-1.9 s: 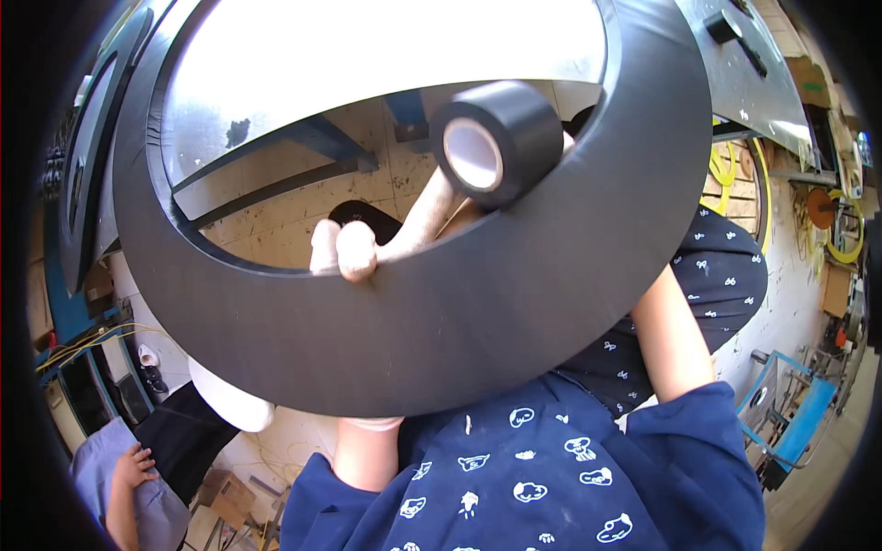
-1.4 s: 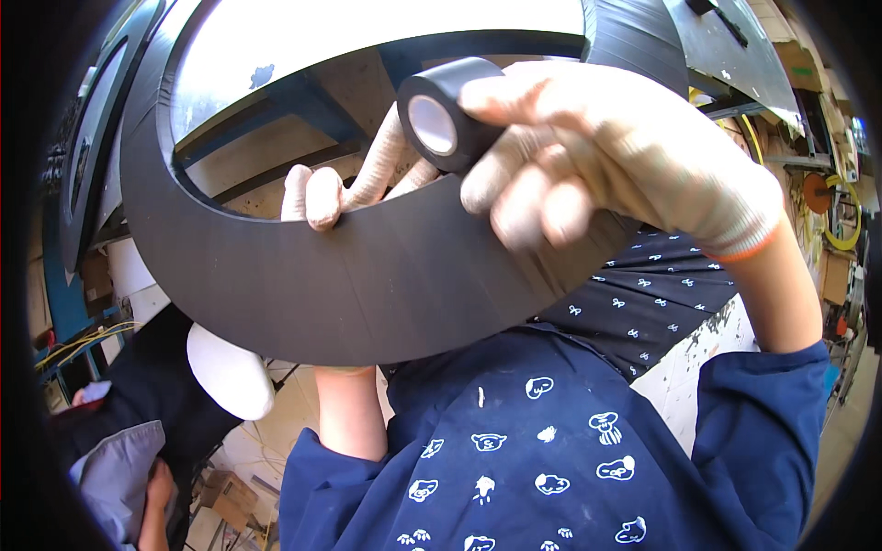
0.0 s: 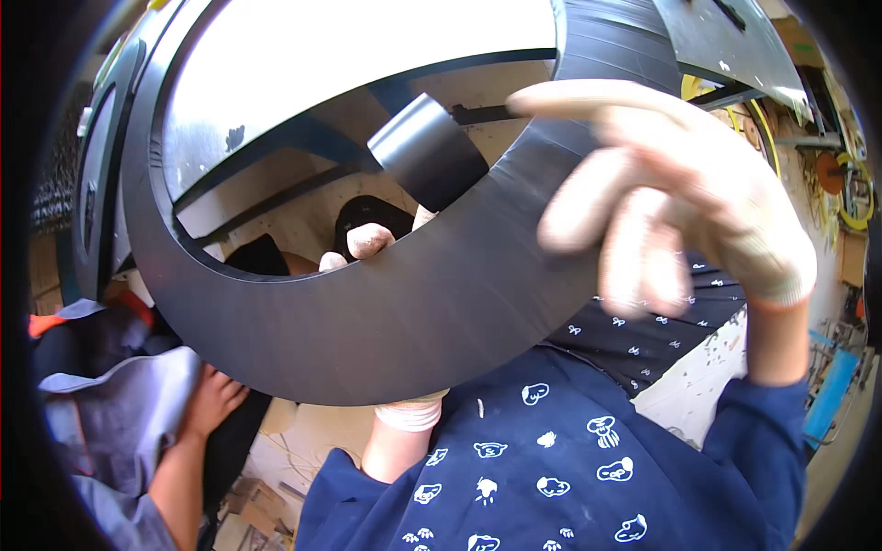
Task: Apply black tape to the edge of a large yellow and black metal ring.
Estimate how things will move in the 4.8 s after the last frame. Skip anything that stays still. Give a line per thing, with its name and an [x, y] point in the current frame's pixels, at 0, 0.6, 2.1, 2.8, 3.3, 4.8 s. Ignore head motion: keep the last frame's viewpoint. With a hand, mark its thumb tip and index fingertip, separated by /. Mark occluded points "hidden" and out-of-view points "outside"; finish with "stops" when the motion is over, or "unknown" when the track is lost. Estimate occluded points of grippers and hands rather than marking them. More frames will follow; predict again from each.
large black-taped ring: [413, 317] [416, 300] [453, 183] [431, 194] [431, 194] [470, 289]
black tape roll: [427, 152] [640, 329] [552, 227] [534, 204] [521, 201] hidden
black-handled knife: [730, 14] [730, 14] [761, 29] [618, 267] [548, 212] outside
left hand: [439, 265]/[397, 234] [415, 256]/[387, 226] [570, 238]/[541, 193] [594, 214]/[544, 169] [572, 215]/[533, 169] [427, 315]/[408, 298]
right hand: [679, 143]/[572, 146] [663, 360]/[640, 347] [757, 44]/[757, 39] [649, 272]/[638, 290] [583, 219]/[580, 263] outside

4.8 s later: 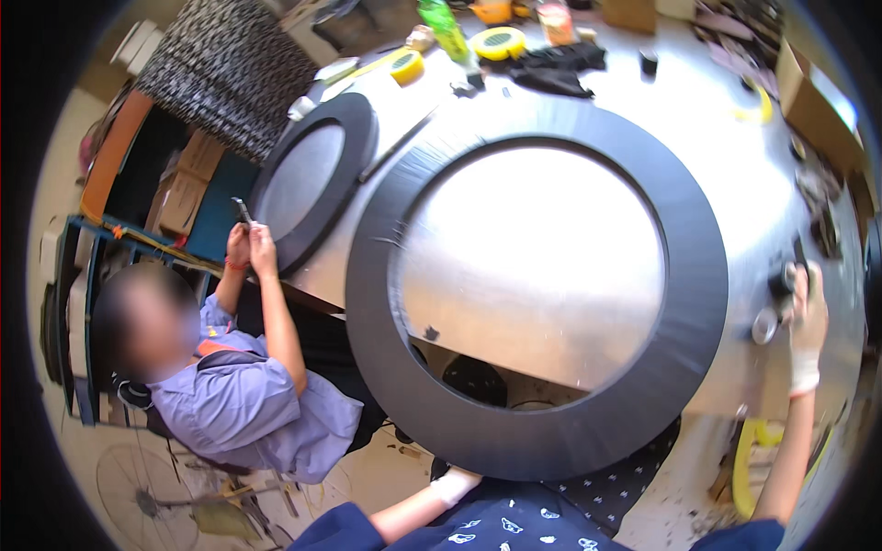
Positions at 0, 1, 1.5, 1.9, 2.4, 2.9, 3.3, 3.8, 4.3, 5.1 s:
large black-taped ring: [517, 444] [563, 450] [534, 433] [561, 450] [533, 379] [372, 230] [339, 254] [294, 275] [354, 141] [354, 141]
black-handled knife: [801, 259] [779, 178] stops
metal hammer: [407, 138] [407, 138] [407, 138] [407, 138] [407, 138] [407, 138] [407, 138] [407, 138] [422, 115] [628, 194]
left hand: [484, 440]/[480, 424] [384, 325]/[364, 328] [399, 374]/[414, 381] [389, 394]/[409, 405] [309, 295]/[329, 309] [273, 224]/[289, 248] [258, 250]/[271, 277] [244, 264]/[250, 292] [302, 106]/[303, 97] [558, 165]/[550, 127]
right hand: [800, 279]/[801, 265] [684, 236]/[708, 167] [670, 211]/[688, 153] [665, 166]/[684, 187] [665, 61]/[656, 72] [429, 32]/[437, 39] [391, 86]/[405, 89] [364, 97]/[385, 100] [416, 139]/[430, 137] [638, 249]/[649, 227]

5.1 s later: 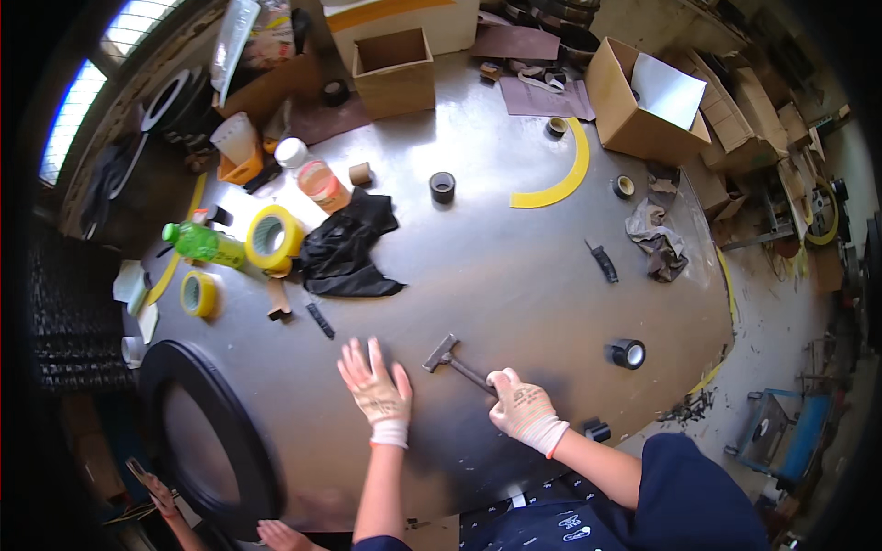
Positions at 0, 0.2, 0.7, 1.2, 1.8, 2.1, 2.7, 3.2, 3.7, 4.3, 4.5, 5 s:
black tape roll: [595, 431] [595, 431] [595, 431] [595, 431] [586, 366] [591, 304] [589, 194] stops
black tape roll: [627, 354] [627, 354] [627, 354] [626, 349] [620, 303] [614, 291] [579, 167] stops
black-handled knife: [604, 262] [604, 262] [604, 262] [604, 262] [604, 262] [594, 257] [545, 160] stops
metal hammer: [469, 372] [493, 331] [513, 141] [516, 171] stops
black cloth: [347, 248] [346, 237] [431, 151] [442, 132] stops
grey rag: [656, 237] [656, 237] [656, 237] [656, 237] [656, 237] [655, 236] [640, 349] [613, 341] [409, 335] [319, 341] [356, 421] [292, 382]
small black tape roll: [442, 186] [442, 186] [466, 159] [480, 133] stops
thin black blade: [320, 320] [320, 320] [320, 320] [320, 320] [320, 320] [320, 320] [320, 320] [320, 320] [320, 320] [236, 325] [212, 327] [217, 330]
cardboard strip with black tape: [278, 299] [278, 299] [278, 299] [278, 299] [278, 299] [278, 299] [278, 299] [278, 299] [278, 299] [254, 276] [272, 305] [272, 305]
left hand: [396, 367]/[370, 338] [396, 291]/[375, 263] [464, 201]/[449, 174] [557, 406]/[571, 391] [600, 420]/[611, 396] [623, 309]/[629, 292] [586, 310]/[588, 277] [639, 469]/[650, 454] [348, 353]/[321, 336] [256, 283]/[250, 270] [256, 302]/[246, 288] [447, 509]/[432, 501]
right hand: [497, 405]/[496, 382] [511, 355]/[524, 345] [501, 159]/[515, 156] [627, 378]/[637, 360] [641, 271]/[655, 240] [650, 258]/[653, 246] [627, 379]/[622, 372] [596, 372]/[587, 353] [421, 348]/[395, 324] [332, 356]/[323, 353] [373, 432]/[358, 431] [289, 391]/[275, 382]

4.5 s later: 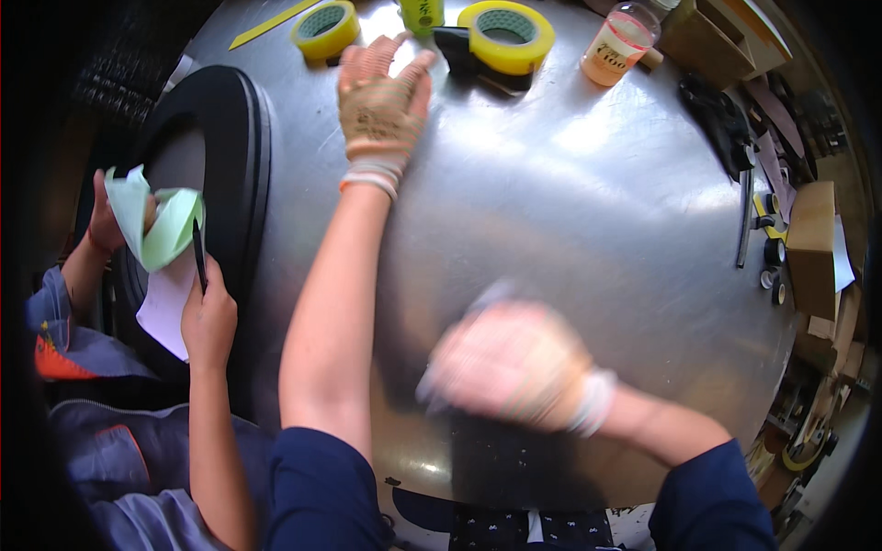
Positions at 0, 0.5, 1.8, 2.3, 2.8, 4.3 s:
grey rag: [475, 337] [386, 216] [635, 418] outside [810, 409] hidden
left hand: [418, 83]/[425, 56] [478, 502]/[466, 484] outside/[654, 546] outside outside [618, 543]/[618, 534]
right hand: [474, 363]/[458, 351] [365, 223]/[356, 197] [593, 444]/[585, 439] outside [758, 430]/[766, 414] [734, 456]/[731, 442]

